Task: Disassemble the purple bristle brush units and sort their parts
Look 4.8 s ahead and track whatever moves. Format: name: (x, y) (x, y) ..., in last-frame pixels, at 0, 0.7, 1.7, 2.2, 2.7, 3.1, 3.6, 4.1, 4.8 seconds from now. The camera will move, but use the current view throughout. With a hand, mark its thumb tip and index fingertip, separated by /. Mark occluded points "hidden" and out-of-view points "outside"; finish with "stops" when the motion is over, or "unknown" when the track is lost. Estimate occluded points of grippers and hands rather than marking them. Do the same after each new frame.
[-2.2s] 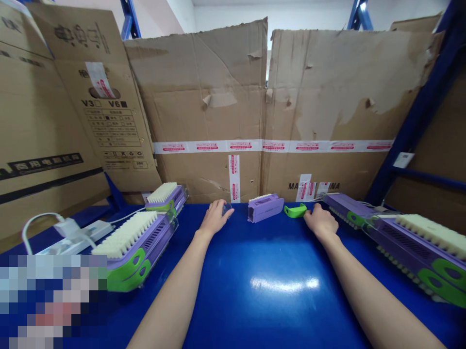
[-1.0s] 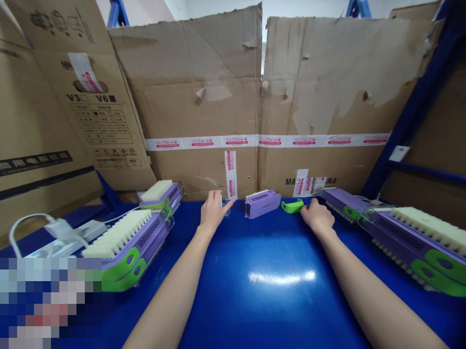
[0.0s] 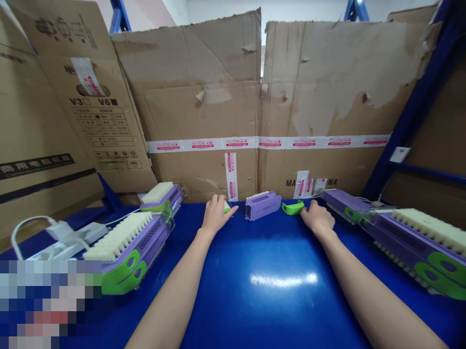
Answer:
left hand: (236, 207)/(227, 199) (236, 206)/(226, 200) (236, 211)/(227, 201) (235, 210)/(219, 203) (233, 206)/(216, 203) (234, 199)/(221, 199) (232, 201)/(222, 202) stops

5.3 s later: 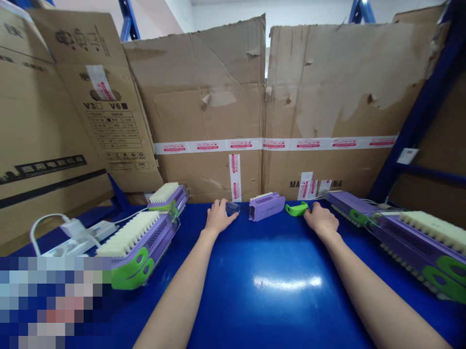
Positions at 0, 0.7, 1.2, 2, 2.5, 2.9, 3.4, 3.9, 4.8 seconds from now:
small white brush in clear holder: (232, 208) (230, 210) (229, 209) (221, 205) (222, 205) (223, 204) (223, 203) (226, 205) (231, 206)
left hand: (236, 213)/(229, 204) (238, 218)/(228, 205) (236, 216)/(228, 202) (227, 210)/(216, 203) (226, 209)/(218, 201) (224, 209)/(218, 202) (225, 208)/(218, 205) (226, 209)/(219, 201) (233, 212)/(228, 207)

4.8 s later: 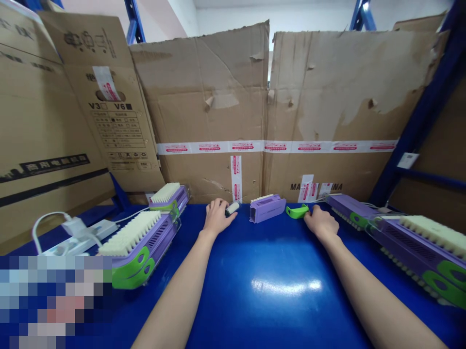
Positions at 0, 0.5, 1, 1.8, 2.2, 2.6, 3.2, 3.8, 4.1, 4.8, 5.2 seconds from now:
purple bristle brush body: (267, 208) (267, 208) (262, 210) (261, 212) (256, 211) (248, 211) (255, 213) (256, 212) (256, 211) (248, 204) (242, 203)
small white brush in clear holder: (232, 207) (231, 204) (219, 207) stops
metal coil spring: hidden hidden hidden hidden hidden (276, 217) (283, 211) (290, 205) stops
left hand: (234, 213)/(229, 208) (234, 209)/(230, 201) (247, 215)/(249, 212) (241, 217)/(245, 214) (234, 213)/(238, 210) (230, 210)/(233, 206) (232, 202)/(236, 210) (247, 219)/(242, 207) (248, 220)/(242, 205) (245, 215)/(243, 199) (239, 216)/(246, 205)
right hand: (310, 213)/(313, 214) (310, 205)/(313, 204) (276, 205)/(283, 194) (279, 204)/(283, 200) (283, 211)/(283, 205) (286, 210)/(285, 208) (284, 214)/(280, 204) (293, 206)/(295, 197) stops

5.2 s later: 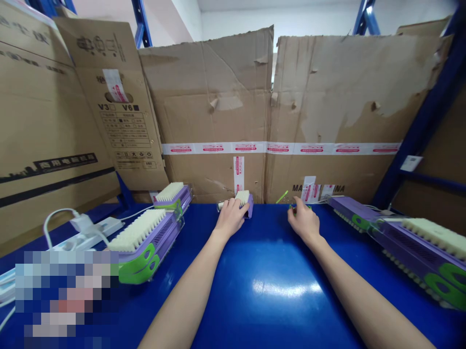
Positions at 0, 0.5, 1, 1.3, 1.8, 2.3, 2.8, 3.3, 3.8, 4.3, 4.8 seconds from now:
flat green plate with holes: (282, 197) (268, 204) (258, 214) (257, 221) (260, 223) (257, 214) (221, 200) (221, 201) (229, 203) (233, 207) (234, 205)
metal coil spring: (290, 205) (277, 207) (266, 214) (265, 220) (268, 222) (271, 217) (270, 214) stops
left hand: (241, 216)/(248, 205) (250, 221)/(254, 205) (253, 221)/(260, 204) (254, 219)/(264, 207) (261, 227)/(259, 214) (266, 216)/(255, 218) (225, 199)/(219, 203) (225, 202)/(219, 200) (231, 204)/(225, 201) (229, 209)/(226, 210) (229, 209)/(228, 209)
right hand: (292, 208)/(293, 198) (280, 212)/(279, 201) (272, 219)/(267, 206) (270, 223)/(265, 211) (270, 220)/(269, 218) (271, 215)/(272, 214) (277, 217)/(278, 204) (274, 217)/(278, 204) (275, 217)/(278, 204) (275, 216)/(278, 205) (275, 219)/(275, 207)

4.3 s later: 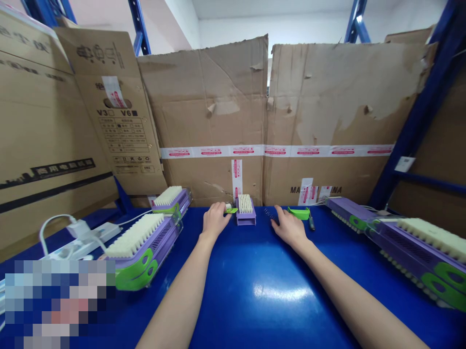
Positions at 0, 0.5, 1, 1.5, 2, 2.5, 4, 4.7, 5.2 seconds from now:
left hand: (228, 212)/(225, 213) (228, 212)/(227, 212) (235, 210)/(227, 211) (224, 205)/(220, 205) (226, 207)/(225, 206) (228, 210)/(227, 210) (226, 217)/(223, 209) (216, 215)/(222, 212) (223, 209)/(229, 208)

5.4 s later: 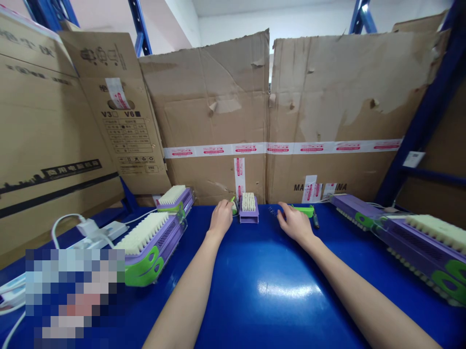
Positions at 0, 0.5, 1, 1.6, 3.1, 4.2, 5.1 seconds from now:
metal coil spring: (273, 210) (273, 212) (273, 211) (274, 212) (281, 221) stops
curved green end cap: (306, 210) (306, 210) (306, 210) (306, 210) (295, 211) (300, 200) (321, 206)
right hand: (280, 211)/(279, 204) (279, 211)/(278, 204) (279, 211)/(278, 204) (280, 210)/(279, 204) (296, 213)/(296, 206) (301, 205)/(298, 196) (320, 212)/(321, 207)

